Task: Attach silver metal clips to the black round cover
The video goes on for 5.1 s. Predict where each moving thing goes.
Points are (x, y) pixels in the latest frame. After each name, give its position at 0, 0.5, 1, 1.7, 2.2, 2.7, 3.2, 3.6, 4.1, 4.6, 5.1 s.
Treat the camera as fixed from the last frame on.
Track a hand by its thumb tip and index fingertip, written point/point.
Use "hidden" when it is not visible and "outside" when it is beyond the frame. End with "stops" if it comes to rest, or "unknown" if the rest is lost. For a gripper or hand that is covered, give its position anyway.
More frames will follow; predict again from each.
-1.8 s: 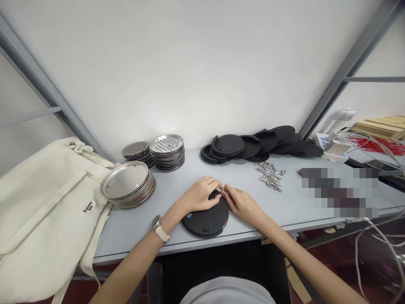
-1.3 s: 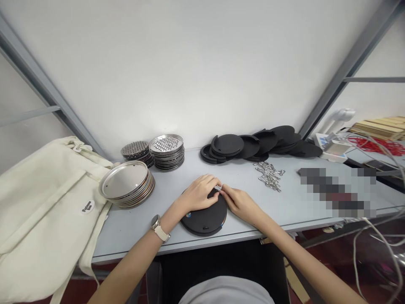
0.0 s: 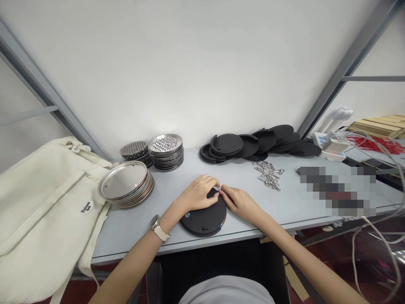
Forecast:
silver metal clip: (218, 189) (218, 189) (218, 189) (218, 190) (218, 190) (219, 191) (220, 192) (224, 183) (219, 188) stops
right hand: (222, 193)/(221, 197) (222, 194)/(222, 197) (222, 194)/(223, 197) (223, 194)/(222, 197) (223, 195)/(223, 198) (224, 196)/(223, 199) (223, 196)/(224, 200) (229, 188)/(234, 194) (223, 193)/(218, 194) (223, 193)/(223, 198) (223, 192)/(224, 198)

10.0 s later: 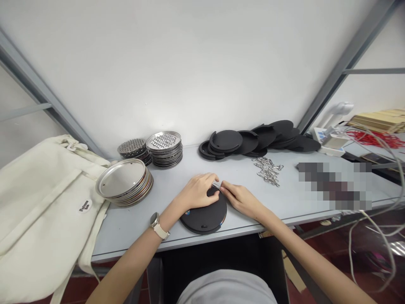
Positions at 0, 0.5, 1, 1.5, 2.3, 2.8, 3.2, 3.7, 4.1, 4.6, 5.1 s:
left hand: (217, 192)/(219, 184) (217, 191)/(214, 188) stops

